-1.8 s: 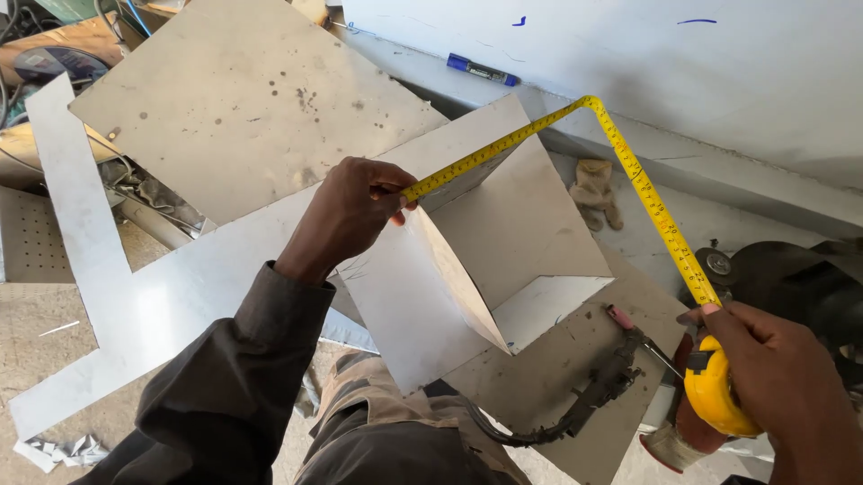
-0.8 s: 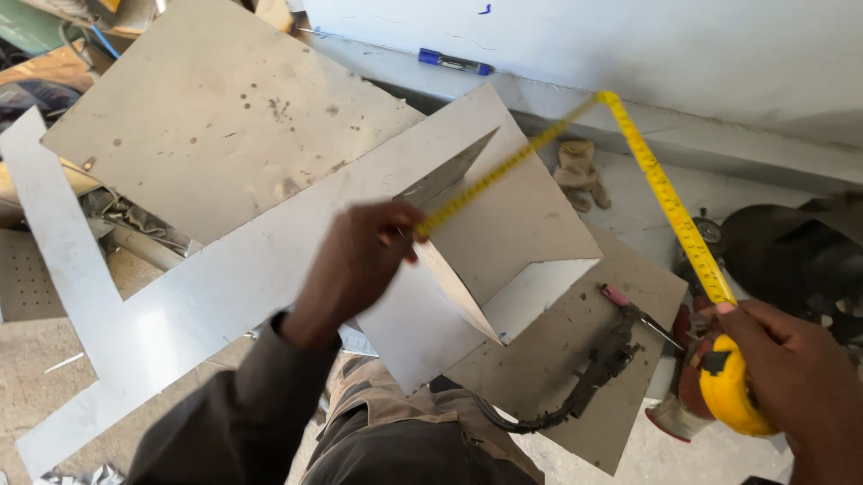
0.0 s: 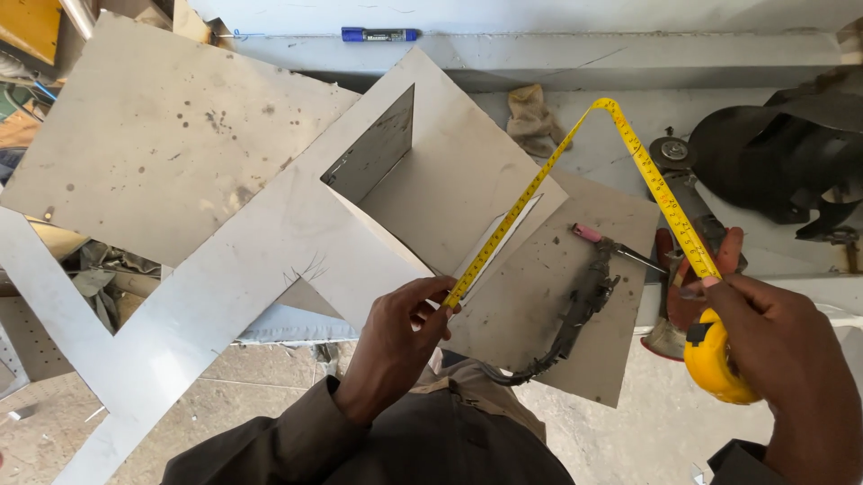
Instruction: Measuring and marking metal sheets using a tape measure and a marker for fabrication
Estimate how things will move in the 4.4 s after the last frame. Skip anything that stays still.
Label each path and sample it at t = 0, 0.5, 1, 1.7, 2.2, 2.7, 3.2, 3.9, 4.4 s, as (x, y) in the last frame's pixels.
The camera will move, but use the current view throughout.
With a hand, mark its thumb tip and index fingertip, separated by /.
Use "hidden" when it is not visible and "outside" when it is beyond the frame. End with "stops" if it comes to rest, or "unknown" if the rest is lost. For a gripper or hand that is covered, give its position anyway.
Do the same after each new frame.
yellow tape measure: (712, 358) (712, 364) (715, 363) (724, 379) (746, 451) outside outside outside outside
left hand: (444, 304)/(466, 285) (446, 305)/(466, 290) (454, 301)/(471, 293) (457, 299)/(472, 292) (294, 182)/(311, 188) (284, 146)/(304, 164) (298, 156)/(299, 180) (304, 157)/(305, 180) (305, 159)/(303, 182)
right hand: (713, 281)/(691, 296) (714, 287)/(696, 299) (716, 286)/(700, 298) (730, 304)/(712, 329) (741, 381)/(719, 388) (645, 441)/(622, 453) (622, 449)/(602, 464) (603, 449)/(584, 468) (599, 451)/(580, 463)

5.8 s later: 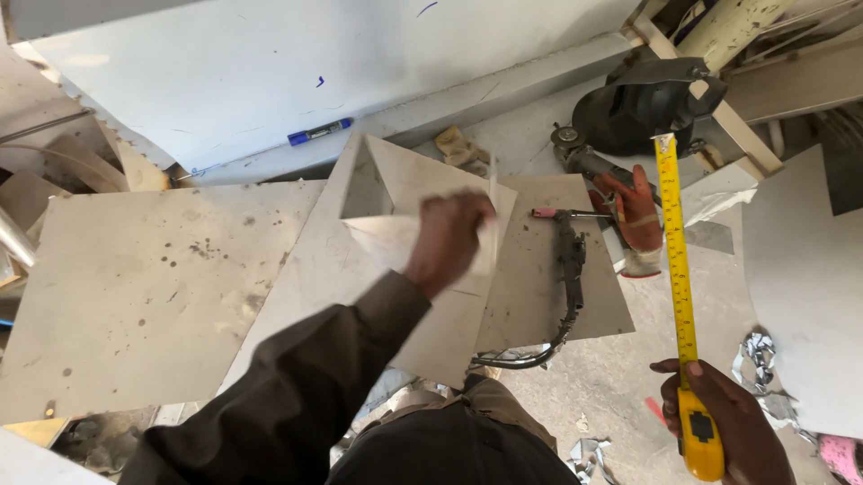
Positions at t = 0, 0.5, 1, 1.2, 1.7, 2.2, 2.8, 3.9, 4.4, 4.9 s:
yellow tape measure: (700, 434) (607, 373) (541, 359) (528, 362) (528, 355) (532, 335) (579, 280) (585, 278) (586, 273) (584, 269)
three-sided folded sheet metal piece: (411, 229) (443, 210) (416, 253) (416, 253) (414, 259) (415, 231) stops
left hand: (466, 217)/(486, 227) (354, 207)/(361, 193) (350, 269)/(351, 263) (342, 202)/(344, 197) (351, 249)/(323, 221) (337, 214)/(337, 198) (268, 197)/(260, 199) (329, 217)/(326, 214) stops
right hand: (686, 363)/(655, 370) (602, 315)/(575, 322) (518, 303)/(500, 320) (502, 306)/(487, 325) (500, 301)/(484, 318) (501, 288)/(497, 313) (537, 244)/(541, 260) (544, 244)/(545, 255) (543, 242)/(546, 252) (543, 238)/(545, 250)

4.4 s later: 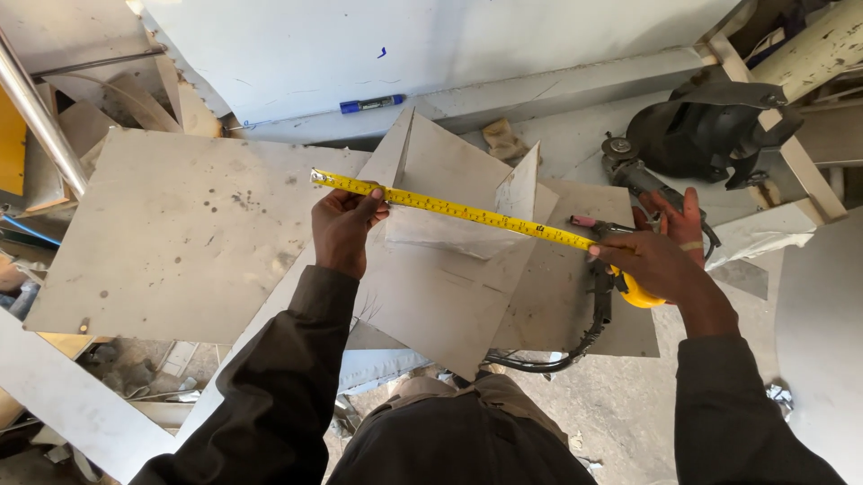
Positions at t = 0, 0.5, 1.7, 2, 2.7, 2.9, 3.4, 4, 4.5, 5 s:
yellow tape measure: (634, 290) (633, 286) (632, 289) (634, 290) (652, 299) (663, 305) (645, 287) (637, 252) (631, 241) (623, 238)
three-sided folded sheet metal piece: (456, 220) (456, 220) (456, 220) (456, 220) (451, 206) (439, 220) (427, 248) stops
left hand: (381, 190)/(376, 190) (382, 191)/(378, 189) (380, 192)/(378, 189) (381, 193)/(379, 190) (490, 245)/(490, 243) (441, 264)/(451, 272) (384, 153)/(394, 166) (398, 166)/(383, 170) (401, 169)/(383, 169) (405, 171)/(391, 169)
right hand: (592, 251)/(590, 262) (592, 247)/(590, 260) (591, 250)/(588, 252) (592, 249)/(589, 261) (628, 249)/(616, 259) (632, 258)/(618, 270) (605, 248)/(601, 245) (601, 208)/(599, 224) (599, 194)/(603, 204) (598, 187)/(599, 211)

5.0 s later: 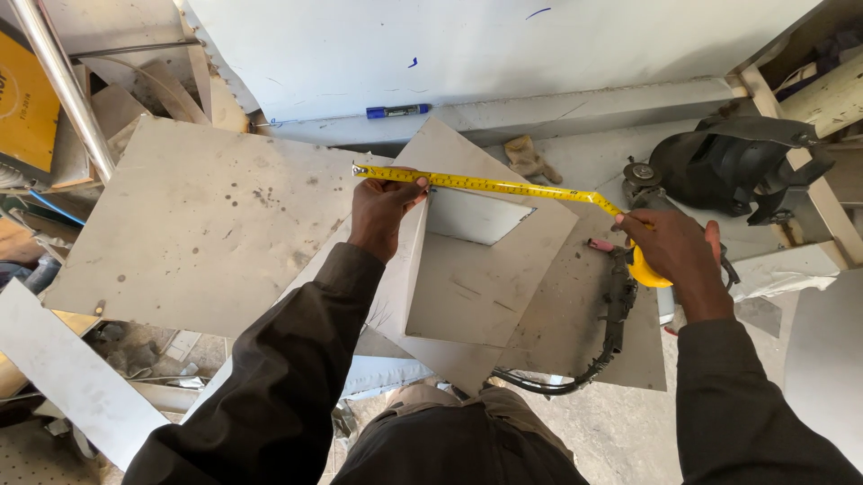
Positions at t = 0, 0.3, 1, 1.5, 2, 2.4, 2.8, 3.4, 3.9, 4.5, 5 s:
yellow tape measure: (645, 269) (649, 270) (654, 278) (656, 281) (673, 299) (687, 424) (681, 437) (680, 440) (678, 434) (671, 429) (669, 427)
left hand: (430, 182)/(416, 179) (429, 181)/(415, 179) (431, 182)/(413, 178) (429, 182)/(409, 178) (424, 178)/(403, 179) (397, 321)/(387, 318) (395, 333)/(383, 326) stops
right hand: (622, 214)/(620, 238) (626, 214)/(622, 238) (627, 221)/(625, 241) (627, 224)/(626, 246) (638, 244)/(640, 256) (641, 373)/(631, 382) (637, 380)/(630, 390) (640, 378)/(631, 389) (640, 372)/(631, 378) stops

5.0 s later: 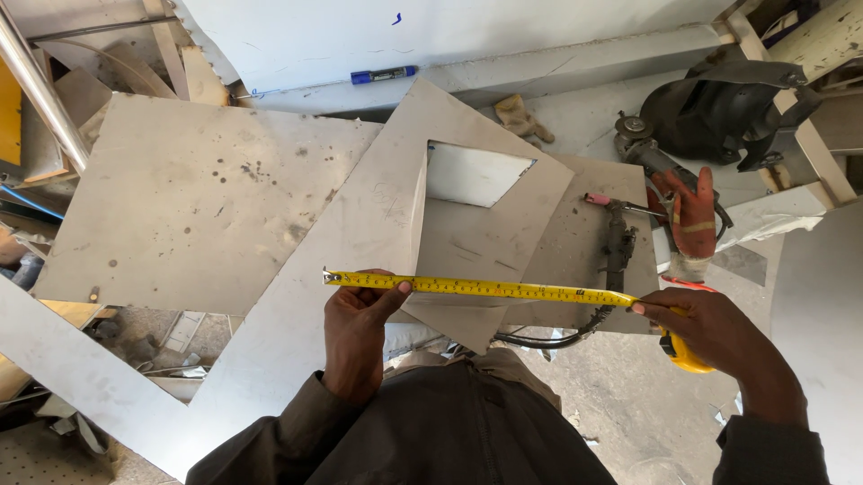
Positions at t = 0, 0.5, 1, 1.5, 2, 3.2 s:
yellow tape measure: (684, 352) (683, 351) (684, 351) (686, 352) (601, 349) (641, 259)
three-sided folded sheet metal piece: (444, 220) (444, 220) (444, 220) (444, 220) (444, 220) (477, 215)
left hand: (408, 282)/(398, 280) (408, 281)/(399, 280) (409, 281)/(399, 281) (409, 282)/(399, 279) (561, 332)/(556, 296) (575, 162)/(564, 137)
right hand: (645, 307)/(634, 317) (644, 306)/(634, 315) (645, 306)/(635, 317) (646, 308)/(636, 319) (566, 315)/(542, 292) (658, 221)/(651, 218)

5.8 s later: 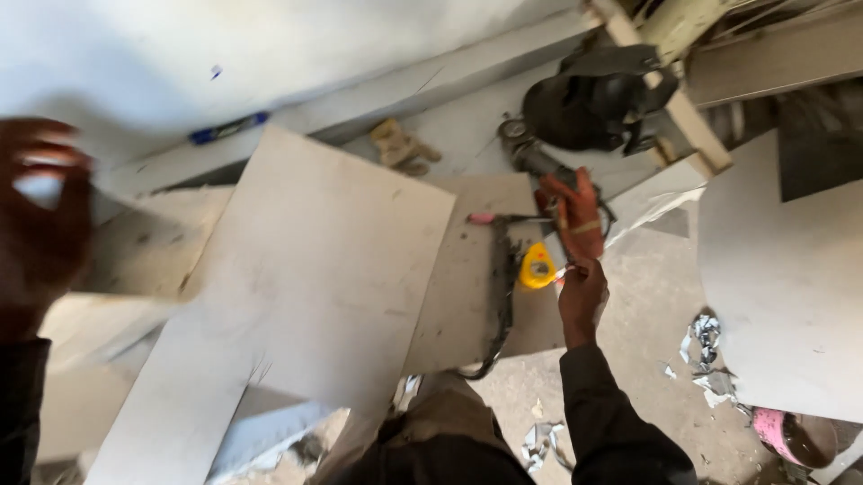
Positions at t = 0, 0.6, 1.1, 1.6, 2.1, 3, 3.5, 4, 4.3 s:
three-sided folded sheet metal piece: (88, 263) (47, 281) (11, 297) stops
thin black pen: (568, 271) (610, 169) (601, 156) (592, 144) (457, 225) (319, 303) (304, 342) (312, 363) (294, 390)
small red pen cap: hidden (591, 168) (566, 176) (527, 187) (461, 206) (269, 297) (250, 318) (265, 352) (254, 382)
left hand: (83, 159)/(72, 140) (517, 181)/(510, 171) (486, 184)/(473, 185) (438, 207)/(431, 212) (449, 193)/(435, 182) (269, 305)/(295, 295) (248, 338)/(273, 300) (269, 370)/(260, 335) (259, 398)/(261, 367)
right hand: (573, 270)/(574, 264) (612, 174)/(609, 167) (567, 170)/(563, 171) (593, 150)/(593, 155) (442, 219)/(438, 206) (317, 299)/(312, 284) (293, 352)/(295, 332) (293, 374)/(294, 348) (267, 393)/(271, 375)

